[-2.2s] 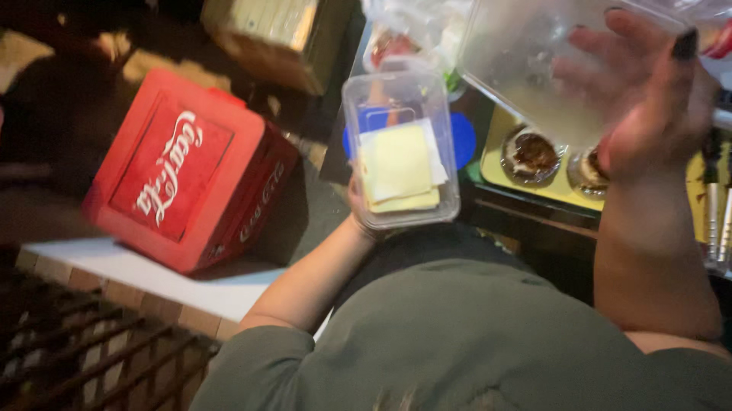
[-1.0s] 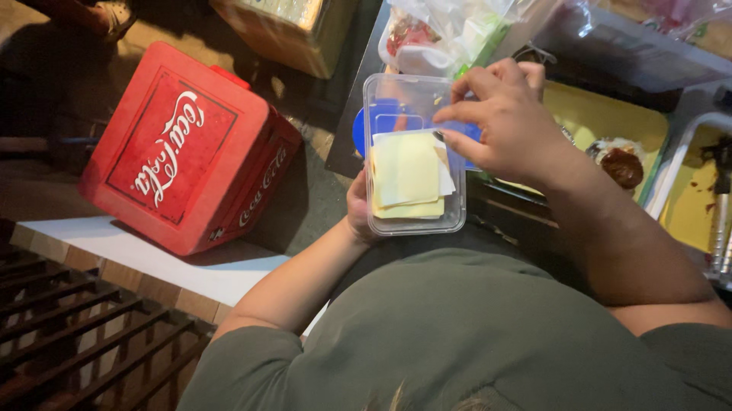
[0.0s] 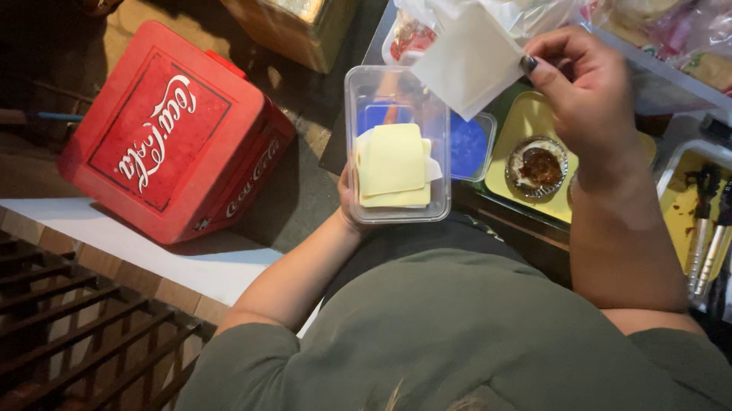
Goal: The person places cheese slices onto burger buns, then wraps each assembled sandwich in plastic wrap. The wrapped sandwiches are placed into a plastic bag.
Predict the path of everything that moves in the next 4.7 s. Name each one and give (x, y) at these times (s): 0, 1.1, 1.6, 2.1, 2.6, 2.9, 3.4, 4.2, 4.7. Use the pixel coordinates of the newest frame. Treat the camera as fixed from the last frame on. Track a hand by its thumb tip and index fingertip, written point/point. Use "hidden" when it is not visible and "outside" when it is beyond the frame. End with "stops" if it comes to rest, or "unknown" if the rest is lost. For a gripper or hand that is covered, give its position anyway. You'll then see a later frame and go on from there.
clear plastic cheese container: (398, 144) (399, 142) (406, 142) (405, 141) (408, 140) (416, 139) (421, 138) (417, 130) (417, 127)
cheese slice: (392, 159) (379, 156) (385, 155) (387, 154) (372, 149) (370, 147) (380, 147) (379, 105) (313, 56)
left hand: (350, 156)/(394, 114) (351, 148)/(388, 114) (357, 146)/(397, 117) (358, 145)/(394, 113) (360, 141)/(398, 112) (366, 138)/(409, 114) (371, 136)/(417, 108) (365, 133)/(416, 100) (370, 123)/(417, 93)
right hand: (527, 74)/(528, 71) (431, 178)/(429, 154) (438, 170)/(439, 166) (438, 176)/(443, 165) (440, 169)/(443, 166) (446, 167)/(441, 155) (443, 146)/(437, 131) (445, 136)/(437, 100) (453, 99)/(453, 68)

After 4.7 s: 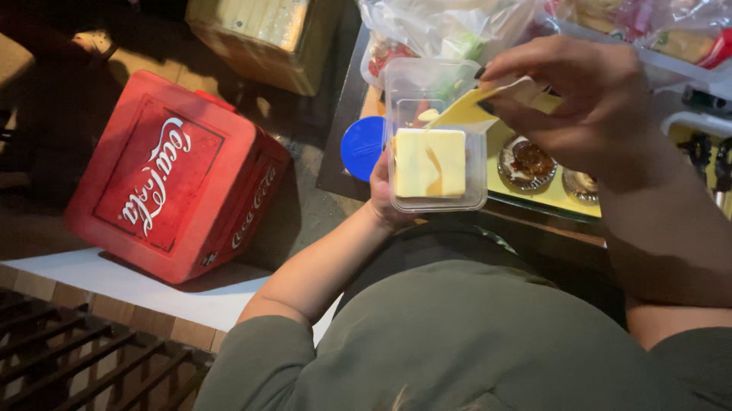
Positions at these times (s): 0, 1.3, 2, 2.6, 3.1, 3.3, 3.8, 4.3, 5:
clear plastic cheese container: (436, 136) (431, 142) (436, 141) (430, 139) (416, 133) (418, 139) (405, 145) (415, 168) (457, 156)
cheese slice: (475, 105) (557, 152) stops
white separator paper: hidden (588, 139) (587, 132) (579, 136) (590, 133) (599, 148) (626, 141) (514, 142) (514, 142)
white separator paper: hidden hidden hidden hidden hidden hidden hidden (418, 191) (458, 191)
cheese slice: hidden (434, 166) (438, 165) (432, 164) (418, 158) (420, 164) (410, 169) (418, 192) (458, 193)
left hand: (391, 140)/(428, 104) (394, 144)/(424, 114) (403, 141)/(428, 114) (398, 140)/(424, 110) (380, 135)/(412, 108) (381, 135)/(414, 107) (368, 147)/(401, 117) (381, 182)/(406, 134) (412, 180)/(430, 126)
right hand: (491, 108)/(490, 80) (561, 142)/(558, 131) (558, 149)/(558, 143) (552, 133)/(555, 119) (576, 149)/(578, 145) (579, 180)/(579, 174) (585, 158)/(587, 149) (489, 135)/(489, 110) (464, 228)/(450, 198)

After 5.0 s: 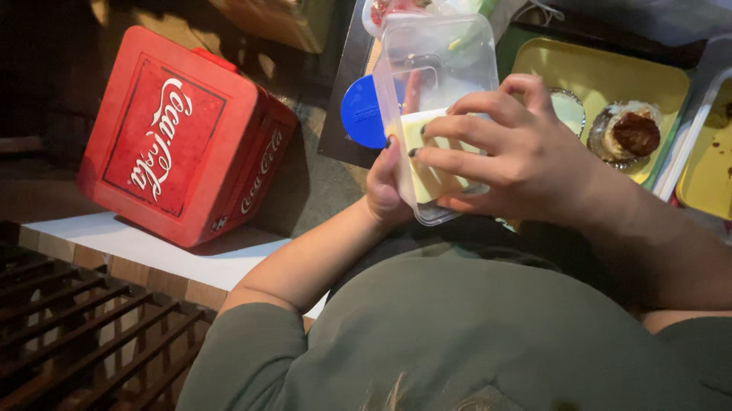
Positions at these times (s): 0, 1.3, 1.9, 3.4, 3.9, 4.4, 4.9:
clear plastic cheese container: (440, 114) (420, 104) (420, 117) (345, 103) (434, 118) (519, 130) (524, 112)
white separator paper: (440, 154) (405, 128) (449, 110) (470, 87) (457, 91) (444, 95) (444, 95)
cheese slice: (440, 156) (420, 134) (466, 116) (355, 114) (437, 124) (517, 139) (648, 111)
left hand: (387, 142)/(415, 81) (362, 110)/(406, 69) (363, 114)/(415, 78) (318, 105)/(376, 78) (384, 119)/(430, 94) (478, 119)/(515, 89) (493, 117)/(518, 83)
right hand: (444, 195)/(424, 162) (420, 166)/(414, 156) (490, 98)/(492, 92) (497, 70)/(492, 65) (479, 102)/(475, 67) (580, 132)/(598, 88) (676, 121)/(686, 96)

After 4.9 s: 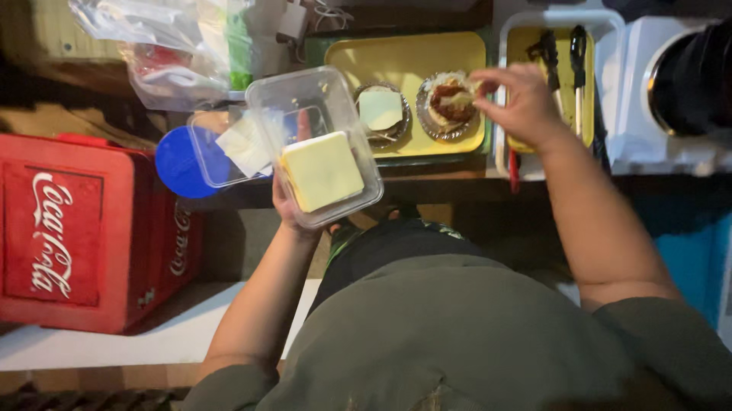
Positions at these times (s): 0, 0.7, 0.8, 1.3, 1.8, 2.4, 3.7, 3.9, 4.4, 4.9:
clear plastic cheese container: (315, 146) (301, 170) (298, 170) (152, 221) (122, 215) hidden hidden hidden hidden (74, 234)
clear plastic lid: (240, 144) (240, 144) (240, 144) (240, 144) (240, 144) (240, 144) (240, 144) (240, 144) (240, 144) (221, 218)
white separator paper: (249, 143) (249, 143) (249, 143) (249, 143) (245, 144) (289, 148) hidden hidden hidden hidden
cheese slice: (467, 91) (440, 102) (443, 101) (409, 143) stops
left hand: (273, 166)/(306, 117) (265, 193)/(285, 137) (260, 194)/(282, 138) (123, 257)/(146, 189) (80, 237)/(115, 181) unknown
right hand: (472, 104)/(469, 81) (444, 90)/(435, 71) (444, 88)/(436, 71) (358, 129)/(345, 104) (266, 154)/(261, 108) (301, 164)/(299, 131) (522, 272)/(541, 265) (520, 240)/(543, 225) (303, 175)/(263, 154) (180, 177)/(162, 161)

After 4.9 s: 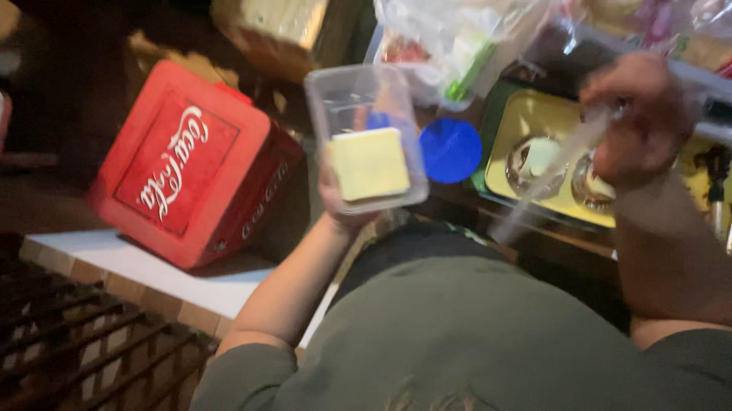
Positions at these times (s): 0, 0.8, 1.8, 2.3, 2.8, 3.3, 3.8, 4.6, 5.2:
clear plastic cheese container: (366, 139) (549, 176) (704, 266) outside outside (387, 170) (392, 154) (392, 143) (392, 143)
clear plastic lid: (558, 169) (557, 174) (699, 262) (728, 252) outside (386, 168) (392, 152) (392, 141) (392, 141)
black-tipped metal tongs: (717, 200) (717, 200) (717, 200) (717, 200) (717, 200) (717, 200) (717, 200) (677, 230) outside
left hand: (325, 148)/(367, 113) (509, 159)/(558, 176) (693, 238)/(677, 198) (713, 257)/(706, 184) (563, 206)/(554, 168) (347, 178)/(346, 155) (344, 158)/(343, 141) (510, 237)/(479, 197) outside
right hand: (563, 115)/(550, 95) (592, 104)/(592, 69) outside outside outside (424, 182)/(432, 143) (429, 164)/(452, 130) (680, 277)/(696, 274) outside

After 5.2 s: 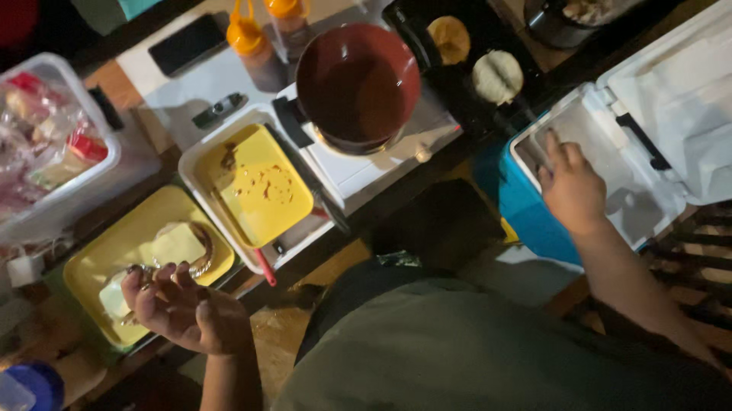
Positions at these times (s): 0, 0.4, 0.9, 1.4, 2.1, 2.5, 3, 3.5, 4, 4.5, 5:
black-tipped metal tongs: (526, 120) (522, 101) (543, 120) (407, 162) (226, 217) (224, 214) (217, 191) (500, 106) (519, 67) (539, 72) hidden
burger bun top: (498, 76) (500, 72) (502, 76) (359, 144) (158, 239) (152, 243) (162, 251) stops
burger bun top: (448, 40) (448, 40) (448, 40) (448, 40) (448, 40) (448, 40) (448, 40) (448, 40) (483, 26) (496, 19) hidden
left hand: (201, 304)/(148, 295) (239, 270)/(198, 251) (226, 277)/(184, 262) outside outside outside outside (136, 314)/(94, 302) (207, 275)/(168, 260) (203, 278)/(158, 260) (42, 408)/outside
right hand: (537, 172)/(548, 132) (552, 158)/(548, 129) (560, 153)/(551, 136) unknown

